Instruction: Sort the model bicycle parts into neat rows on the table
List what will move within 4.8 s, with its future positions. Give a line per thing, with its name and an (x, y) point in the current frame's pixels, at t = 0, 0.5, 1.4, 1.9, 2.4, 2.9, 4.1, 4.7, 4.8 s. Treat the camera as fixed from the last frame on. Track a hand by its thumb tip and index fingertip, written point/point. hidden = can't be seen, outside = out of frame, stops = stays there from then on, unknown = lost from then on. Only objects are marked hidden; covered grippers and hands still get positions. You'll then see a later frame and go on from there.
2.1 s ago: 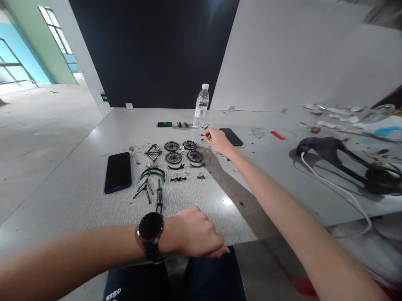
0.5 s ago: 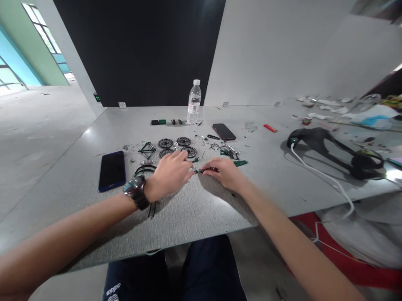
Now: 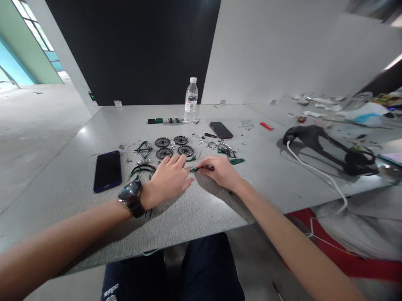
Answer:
left hand: (191, 179)/(185, 172) (192, 181)/(185, 174) (192, 181)/(186, 173) (191, 176)/(183, 174) (176, 174)/(163, 181) (185, 197)/(183, 196) stops
right hand: (200, 169)/(197, 169) (198, 169)/(196, 169) (199, 169)/(195, 169) (203, 162)/(198, 161) (238, 140)/(232, 134) (212, 136)/(205, 134) (210, 138)/(205, 140) (215, 137)/(210, 137) (215, 138)/(210, 137)

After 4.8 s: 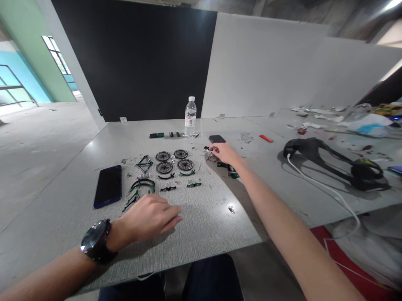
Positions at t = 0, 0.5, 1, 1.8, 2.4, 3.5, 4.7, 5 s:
tiny silver bicycle part: hidden hidden hidden (222, 146) (172, 194) (173, 198) stops
left hand: (180, 216)/(178, 213) (180, 217)/(179, 213) (181, 216)/(179, 213) (180, 217)/(177, 214) (177, 215)/(165, 208) (172, 205)/(160, 204) (153, 242)/(153, 230) (146, 248)/(147, 225)
right hand: (214, 152)/(209, 150) (223, 154)/(221, 153) (222, 156)/(221, 157) (221, 149)/(219, 148) (173, 197)/(169, 197) (176, 200)/(172, 198) stops

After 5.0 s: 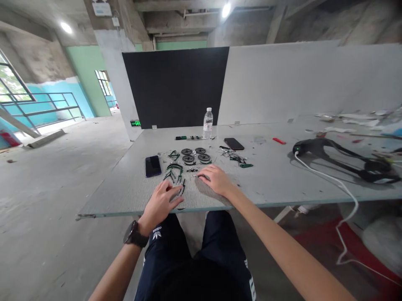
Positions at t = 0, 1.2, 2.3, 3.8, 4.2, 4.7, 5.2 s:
left hand: (182, 197)/(182, 186) (180, 191)/(179, 178) (181, 194)/(180, 180) (182, 197)/(184, 192) (182, 193)/(183, 189) stops
right hand: (201, 176)/(197, 177) (196, 177)/(192, 175) (183, 183)/(180, 176) (187, 179)/(184, 175) stops

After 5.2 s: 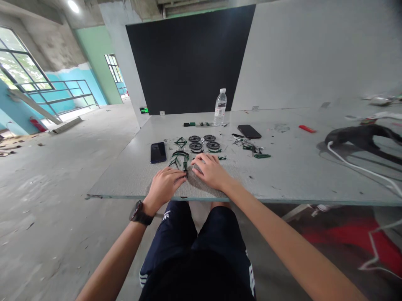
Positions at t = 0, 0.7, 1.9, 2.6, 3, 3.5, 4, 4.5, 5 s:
tiny silver bicycle part: hidden hidden hidden hidden hidden hidden hidden (244, 138) (215, 171)
left hand: (186, 179)/(187, 175) (183, 179)/(175, 189) stops
right hand: (194, 168)/(191, 166) (208, 167)/(202, 164) (208, 167)/(199, 163) (235, 141)/(233, 140) (234, 137)/(238, 140) (238, 140)/(238, 141) (243, 140)/(239, 135) (242, 136)/(240, 137) (217, 167)/(217, 170)

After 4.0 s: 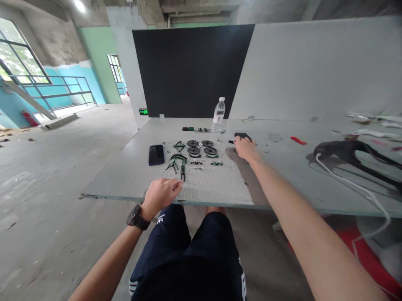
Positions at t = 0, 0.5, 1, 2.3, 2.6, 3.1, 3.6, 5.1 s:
tiny silver bicycle part: hidden (240, 145) (212, 175) (214, 175) stops
right hand: (239, 147)/(235, 142) (239, 143)/(236, 144) (214, 172)/(213, 175) (218, 179)/(212, 171) stops

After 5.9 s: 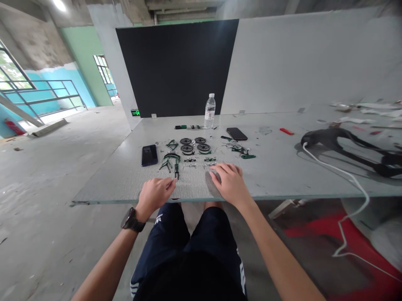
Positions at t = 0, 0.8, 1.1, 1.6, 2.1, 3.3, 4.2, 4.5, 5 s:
right hand: (213, 174)/(209, 171) (228, 142)/(228, 144) (239, 142)/(238, 143) (240, 145)/(238, 146) (240, 143)/(237, 144) (233, 149)/(237, 149) (245, 148)/(247, 150) (245, 152)/(248, 153) (243, 152)/(250, 150)

